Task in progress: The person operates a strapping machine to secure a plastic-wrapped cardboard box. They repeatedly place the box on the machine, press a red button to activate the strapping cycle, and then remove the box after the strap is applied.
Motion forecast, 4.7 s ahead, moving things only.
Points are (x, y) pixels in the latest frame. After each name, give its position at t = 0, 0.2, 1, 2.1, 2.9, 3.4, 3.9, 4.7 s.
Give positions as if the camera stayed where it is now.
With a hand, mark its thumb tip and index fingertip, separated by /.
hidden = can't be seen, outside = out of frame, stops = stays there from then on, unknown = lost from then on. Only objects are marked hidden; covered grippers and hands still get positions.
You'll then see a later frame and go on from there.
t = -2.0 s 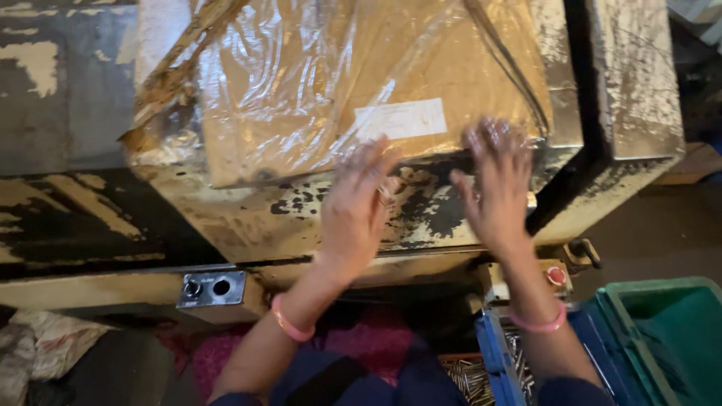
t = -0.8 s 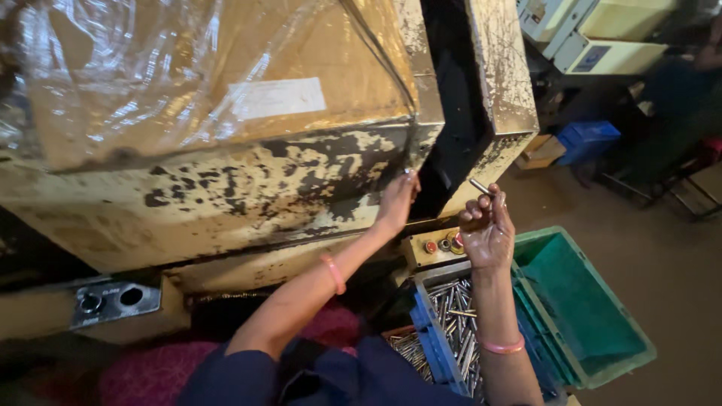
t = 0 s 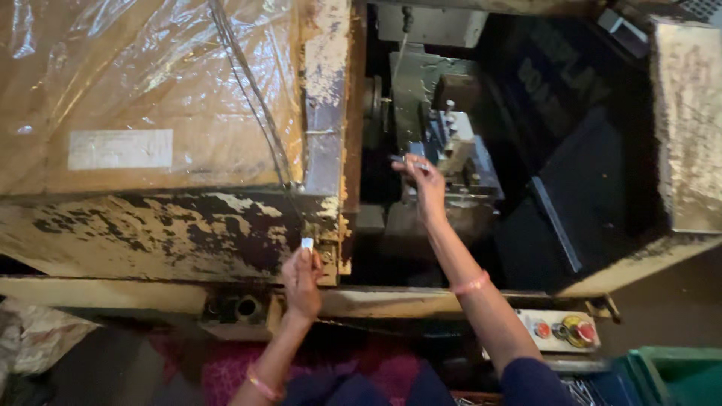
sliding machine door covered with plastic-wrapped cardboard: (121, 147) (120, 146) (125, 150) (125, 150) (125, 150) (125, 150) (125, 150) (169, 150)
steel pin: (406, 161) (410, 129) (403, 119) hidden hidden hidden (387, 101) hidden
steel pin: (386, 100) (386, 100) (389, 108) hidden hidden hidden (396, 176) (509, 230)
left hand: (301, 251)/(316, 270) (304, 260)/(320, 277) (307, 281)/(317, 295) (206, 312)/(192, 311) (219, 329)/(219, 320) (219, 313)/(199, 325) (305, 287)/(302, 265) (374, 293)/(335, 263)
right hand: (410, 161)/(407, 155) (400, 118)/(400, 114) (420, 98)/(400, 101) (394, 87)/(380, 90) (384, 90)/(381, 104) (383, 86)/(384, 106) (393, 168)/(382, 154) (506, 214)/(483, 193)

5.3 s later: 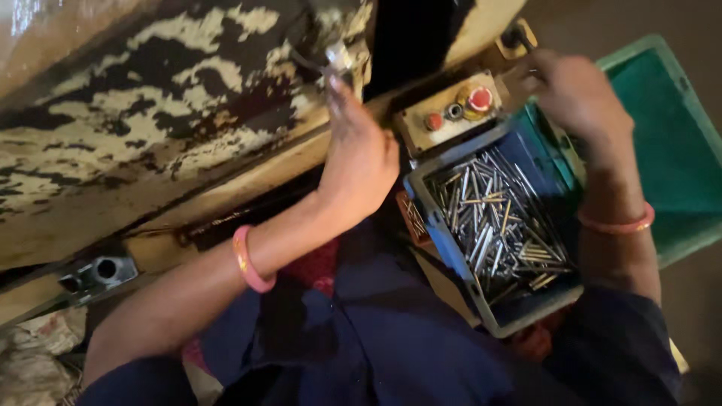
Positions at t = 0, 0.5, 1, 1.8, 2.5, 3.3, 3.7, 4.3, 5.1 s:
sliding machine door covered with plastic-wrapped cardboard: (124, 79) (190, 97) outside stops
steel pin: hidden hidden hidden (304, 173) outside outside outside outside outside
left hand: (386, 136)/(333, 82) (439, 111)/(409, 33) (411, 197)/(410, 157) (309, 172)/(316, 162) outside outside outside outside outside
right hand: (532, 87)/(524, 72) (462, 201)/(468, 192) (461, 186)/(466, 180) (459, 132)/(447, 117) outside outside outside outside outside

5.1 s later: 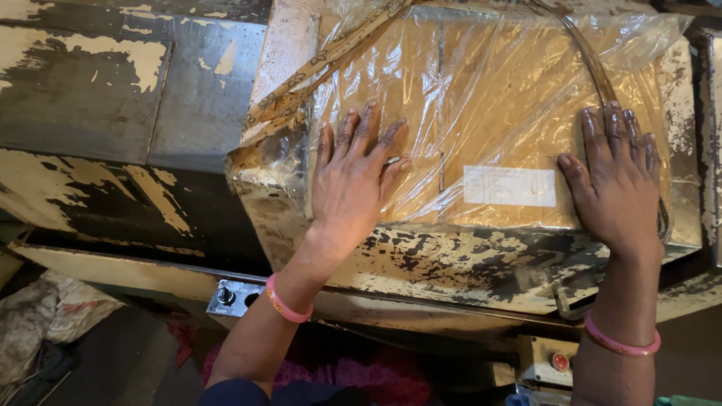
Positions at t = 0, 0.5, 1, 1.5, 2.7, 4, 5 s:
steel pin: (393, 160) (393, 159) (393, 159) (394, 159) (393, 159) (386, 160) (520, 283)
left hand: (407, 163)/(401, 123) (407, 163)/(402, 123) (407, 164)/(401, 124) (408, 165)/(403, 125) (407, 164)/(403, 125) (398, 163)/(397, 123) (525, 290)/(553, 256)
right hand: (564, 156)/(589, 109) (564, 157)/(589, 109) (564, 156)/(590, 111) (563, 156)/(589, 110) (566, 158)/(591, 112) (561, 159)/(585, 112) (536, 293)/(565, 262)

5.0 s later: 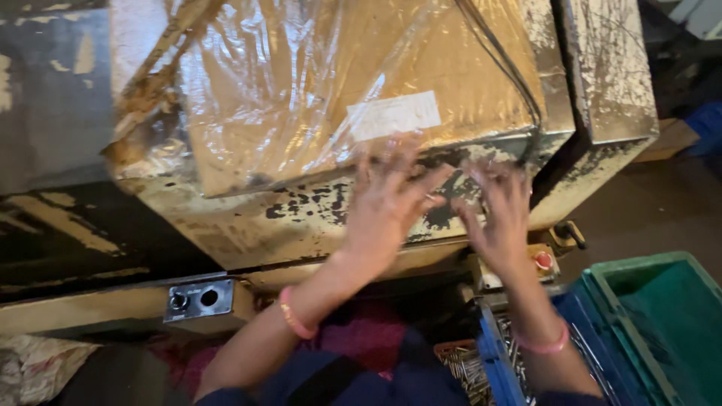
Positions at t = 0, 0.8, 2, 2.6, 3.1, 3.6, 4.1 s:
sliding machine door covered with plastic-wrapped cardboard: (370, 113) (362, 116) (14, 150) stops
steel pin: (431, 197) (597, 235) (341, 115) (336, 92) (332, 74) hidden hidden
left hand: (438, 203)/(451, 164) (529, 191)/(534, 204) (268, 228)/(273, 242) (275, 250)/(278, 256) (273, 261)/(276, 265) (263, 275)/(259, 271) (194, 316)/(190, 319)
right hand: (456, 205)/(471, 169) (631, 236)/(602, 227) (354, 114)/(349, 110) (327, 45)/(325, 51) (334, 45)/(320, 57) (328, 56)/(331, 42) unknown

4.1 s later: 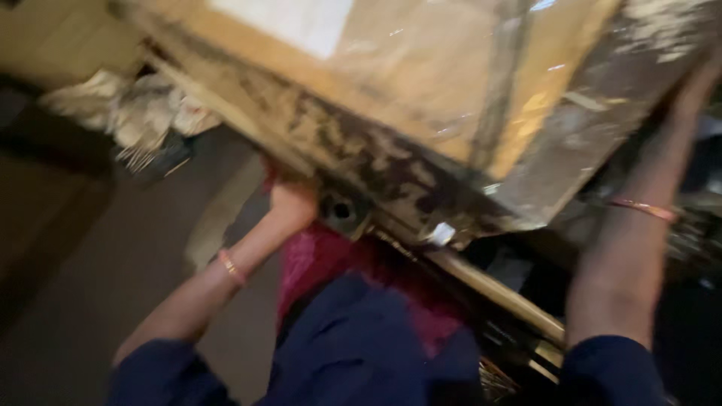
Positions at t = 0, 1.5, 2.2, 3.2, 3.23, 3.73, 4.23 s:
sliding machine door covered with plastic-wrapped cardboard: (288, 23) (288, 23) outside (565, 290) (580, 298) (621, 332) outside
steel pin: hidden (675, 65) (660, 218) hidden hidden hidden hidden
steel pin: hidden (702, 34) outside hidden hidden hidden hidden
left hand: (314, 193)/(309, 192) (330, 190)/(312, 187) (428, 228)/(406, 187) outside/(612, 362) outside/(626, 373) outside outside

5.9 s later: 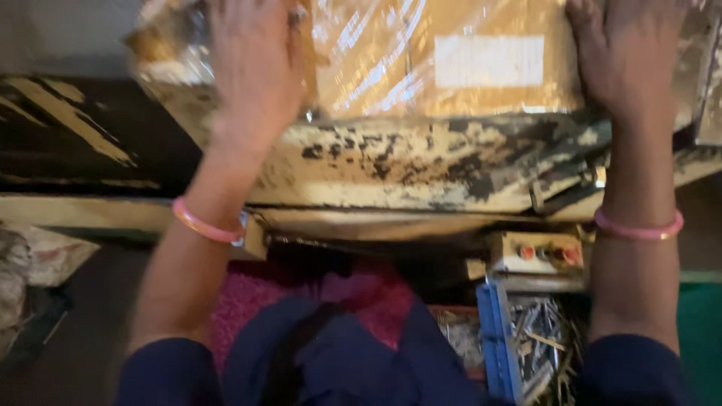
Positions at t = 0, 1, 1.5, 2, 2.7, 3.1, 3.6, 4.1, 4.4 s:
steel pin: (296, 17) (303, 29) (303, 29) (304, 30) (305, 30) (306, 30) (307, 32) (313, 32) (315, 32)
left hand: (292, 37)/outside (303, 40)/outside (300, 38)/outside (304, 39)/outside (303, 40)/outside (304, 41)/outside (311, 35)/outside (329, 31)/outside (328, 30)/outside

